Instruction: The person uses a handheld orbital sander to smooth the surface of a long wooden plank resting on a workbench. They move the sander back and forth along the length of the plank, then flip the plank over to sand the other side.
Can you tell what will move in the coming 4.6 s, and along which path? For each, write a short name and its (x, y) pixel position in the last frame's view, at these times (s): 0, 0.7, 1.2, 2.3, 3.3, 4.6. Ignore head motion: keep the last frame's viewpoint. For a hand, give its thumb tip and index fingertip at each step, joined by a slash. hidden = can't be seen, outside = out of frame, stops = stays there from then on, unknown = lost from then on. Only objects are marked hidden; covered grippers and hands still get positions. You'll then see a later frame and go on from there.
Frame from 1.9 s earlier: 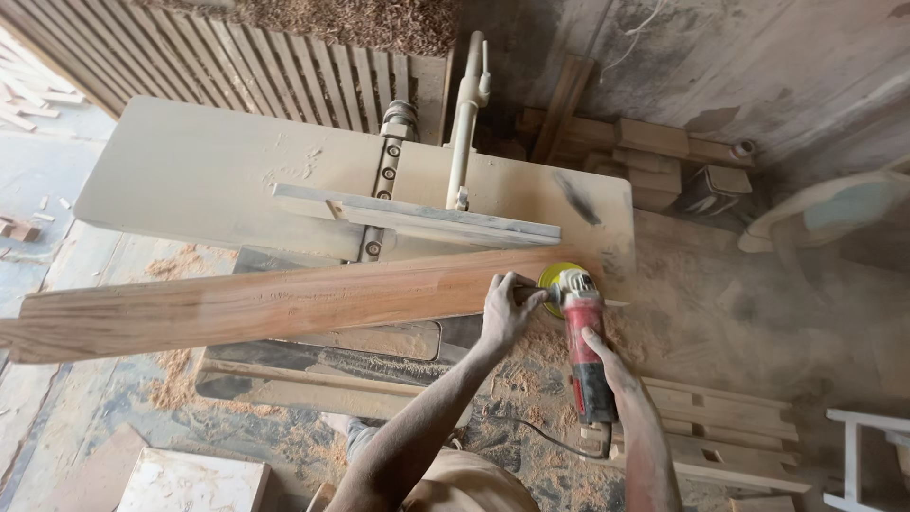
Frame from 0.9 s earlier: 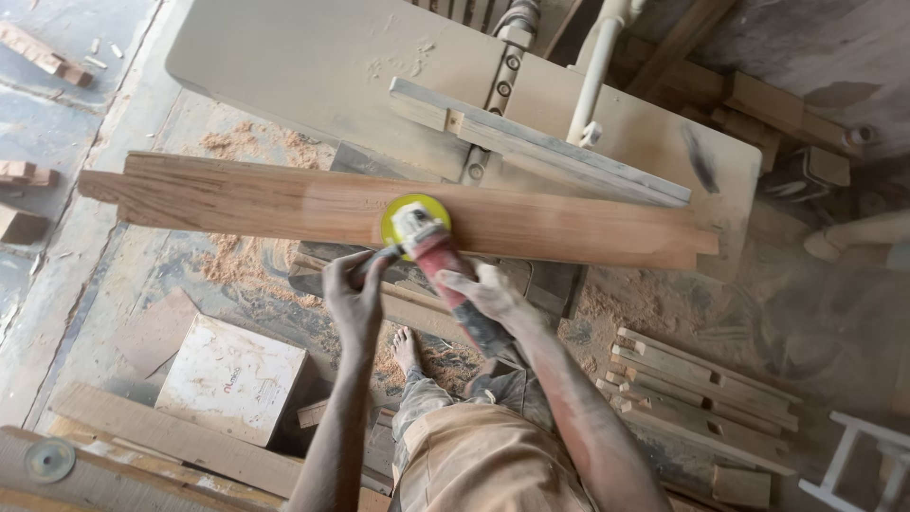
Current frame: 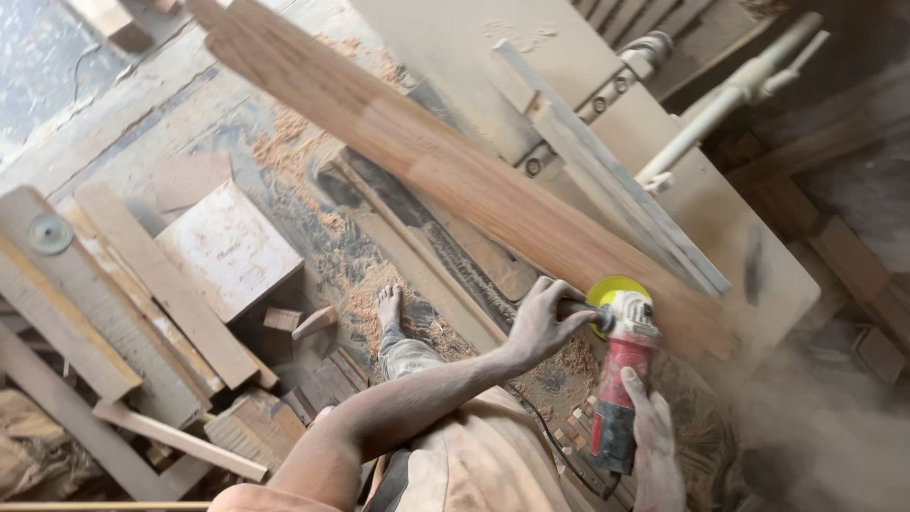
red handheld sander with yellow disc: (624, 370) (383, 179) (527, 255) (743, 419) (686, 371) (530, 276)
left hand: (593, 315)/(576, 300) (325, 148)/(313, 148) (486, 207)/(471, 195) (760, 356)/(747, 335) (707, 316)/(692, 317) (516, 210)/(504, 196)
right hand: (628, 371)/(617, 372) (378, 174)/(388, 186) (532, 256)/(528, 267) (757, 416)/(715, 419) (692, 372)/(644, 371) (536, 269)/(511, 282)

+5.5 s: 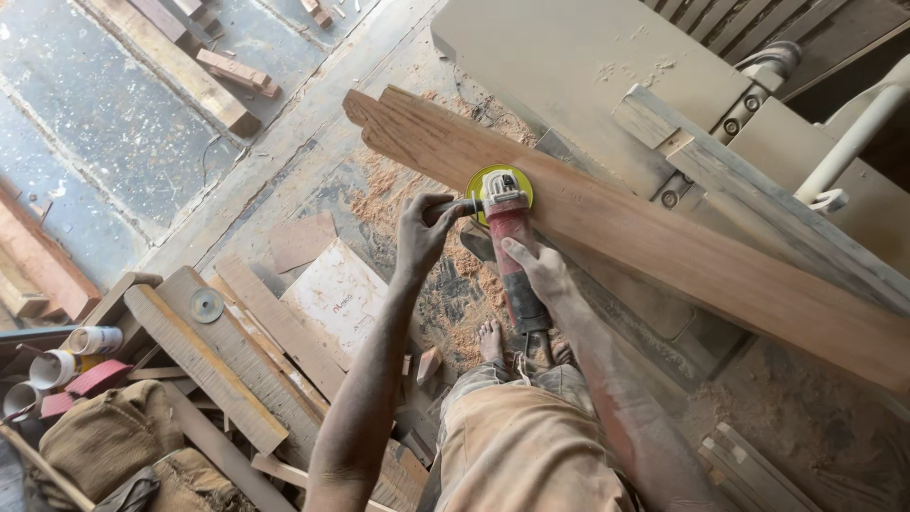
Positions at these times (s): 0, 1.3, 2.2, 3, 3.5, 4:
red handheld sander with yellow disc: (512, 245) (614, 256) (443, 165) (645, 318) (714, 378) (757, 418)
long wooden plank with tenon ends: (626, 235) (626, 235) (501, 176) (576, 213) (557, 196) (572, 211)
left hand: (461, 209)/(448, 200) (567, 211)/(544, 205) (394, 136)/(383, 136) (624, 252)/(611, 237) (709, 308)/(693, 290) (763, 347)/(753, 325)
right hand: (510, 242)/(509, 253) (620, 256)/(614, 276) (440, 163)/(449, 181) (649, 325)/(630, 342) (716, 382)/(693, 386) (768, 425)/(731, 422)

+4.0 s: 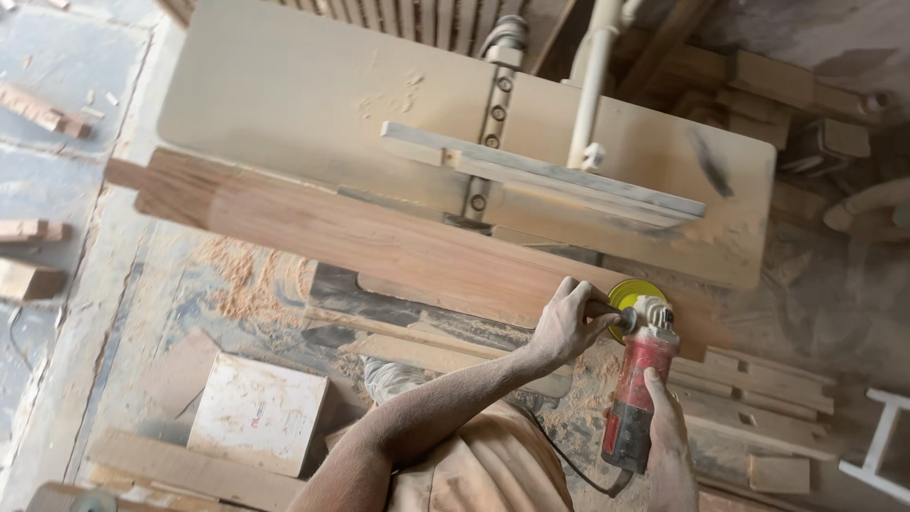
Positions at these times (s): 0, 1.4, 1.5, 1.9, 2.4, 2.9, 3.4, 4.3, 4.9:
red handheld sander with yellow disc: (641, 373) (174, 264) (151, 257) (135, 256) (193, 276) (268, 290) (142, 228) (147, 214) (264, 247)
long wooden plank with tenon ends: (419, 260) (357, 261) stops
left hand: (615, 318)/(601, 301) (102, 263)/(94, 263) (76, 257)/(69, 255) (67, 263)/(62, 257) (118, 277)/(115, 269) (199, 271)/(195, 263) (76, 220)/(81, 215) (86, 194)/(92, 192) (196, 206)/(200, 198)
right hand: (652, 370)/(630, 375) (166, 254)/(201, 267) (139, 248)/(177, 258) (117, 250)/(159, 259) (194, 269)/(225, 278) (276, 280)/(299, 293) (135, 222)/(169, 232) (139, 207)/(181, 225) (278, 243)/(304, 265)

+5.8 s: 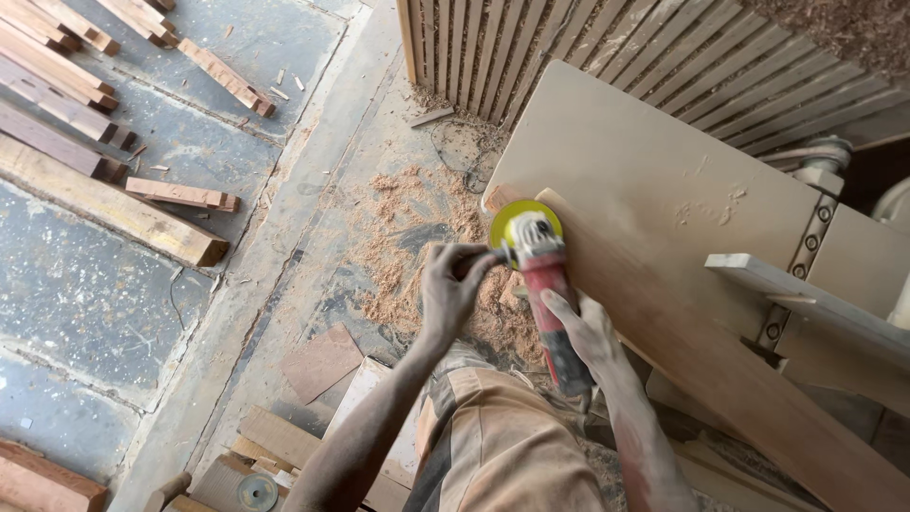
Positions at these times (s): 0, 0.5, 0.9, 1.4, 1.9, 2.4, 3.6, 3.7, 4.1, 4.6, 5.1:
red handheld sander with yellow disc: (546, 292) (518, 288) (569, 360) (646, 426) (561, 320) (509, 278) (583, 324) (569, 297) (585, 297) (665, 373) (712, 418)
left hand: (490, 263)/(479, 252) (464, 260)/(454, 246) (517, 326)/(507, 312) (609, 377)/(597, 357) (517, 278)/(505, 264) (456, 243)/(446, 231) (543, 277)/(527, 262) (528, 256)/(512, 242) (544, 251)/(528, 237) (636, 322)/(618, 304) (693, 363)/(675, 344)
right hand: (548, 293)/(545, 290) (520, 290)/(523, 280) (569, 363)/(563, 361) (644, 426)/(627, 426) (567, 315)/(547, 323) (507, 270)/(511, 257) (585, 315)/(577, 326) (571, 290)/(565, 304) (586, 288)/(579, 300) (664, 366)/(646, 372) (713, 410)/(690, 408)

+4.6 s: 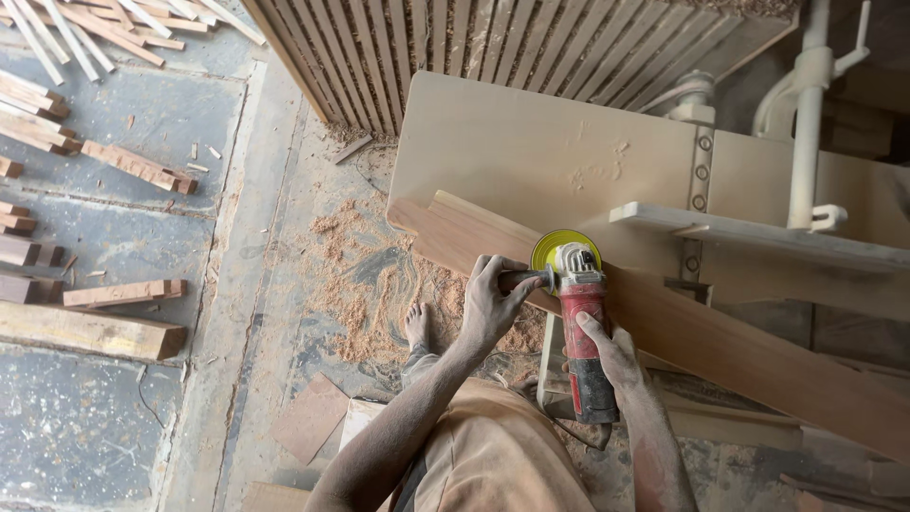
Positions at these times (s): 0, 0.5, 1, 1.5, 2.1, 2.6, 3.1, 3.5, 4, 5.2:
red handheld sander with yellow disc: (583, 321) (640, 352) (684, 367) (725, 397) (646, 363) (563, 329) (474, 301) (407, 279) (401, 274) (591, 365)
left hand: (538, 281)/(521, 269) (603, 304)/(586, 292) (652, 317)/(631, 301) (700, 341)/(677, 324) (605, 319)/(582, 308) (512, 294)/(493, 284) (415, 278)/(398, 274) (347, 262)/(338, 262) (341, 254)/(333, 251) (552, 326)/(542, 312)
right hand: (582, 316)/(576, 327) (640, 344)/(627, 349) (684, 359)/(666, 366) (723, 387)/(700, 390) (648, 354)/(638, 362) (566, 318)/(564, 330) (475, 293)/(485, 301) (398, 272)/(412, 276) (401, 264)/(411, 272) (594, 358)/(580, 358)

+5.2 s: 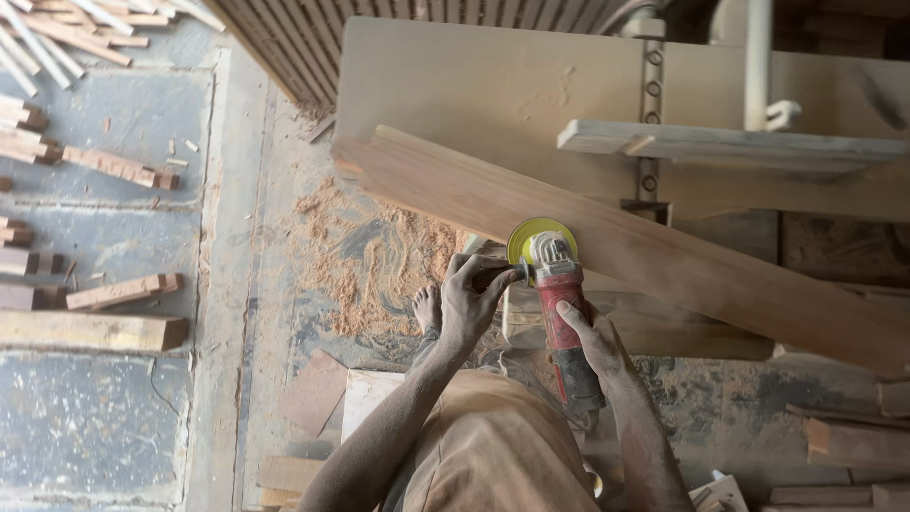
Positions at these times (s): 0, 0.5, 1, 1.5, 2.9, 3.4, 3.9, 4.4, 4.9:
red handheld sander with yellow disc: (560, 310) (630, 331) (704, 352) (725, 297) (509, 261) (484, 193) (627, 255) (690, 279) (749, 295)
left hand: (513, 276)/(503, 264) (592, 287)/(577, 275) (683, 295)/(666, 281) (722, 226)/(710, 213) (478, 192)/(468, 182) (423, 157)/(413, 148) (576, 215)/(559, 205) (639, 241)/(616, 228) (707, 255)/(679, 242)
right hand: (562, 302)/(554, 306) (634, 324)/(620, 330) (714, 344)/(688, 347) (754, 295)/(716, 292) (519, 263)/(498, 261) (478, 196)/(475, 202) (630, 255)/(611, 266) (692, 279)/(671, 291) (757, 294)/(725, 303)

